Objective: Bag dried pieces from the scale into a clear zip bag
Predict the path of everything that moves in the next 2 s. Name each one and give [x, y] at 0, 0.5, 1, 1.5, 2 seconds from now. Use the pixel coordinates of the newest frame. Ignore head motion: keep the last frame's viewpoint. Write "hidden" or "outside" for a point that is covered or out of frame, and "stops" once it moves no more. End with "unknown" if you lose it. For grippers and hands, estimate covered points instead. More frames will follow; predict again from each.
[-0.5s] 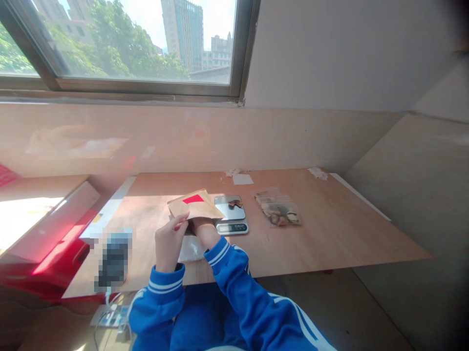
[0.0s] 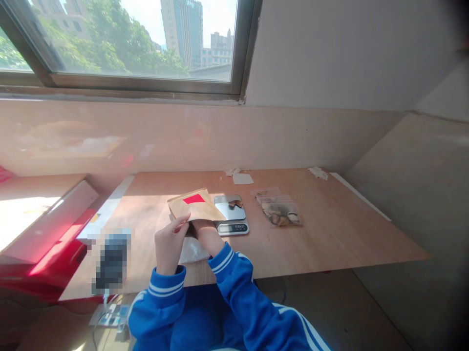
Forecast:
handful of dried pieces: hidden [206, 226] [231, 209] [234, 207] [236, 207]

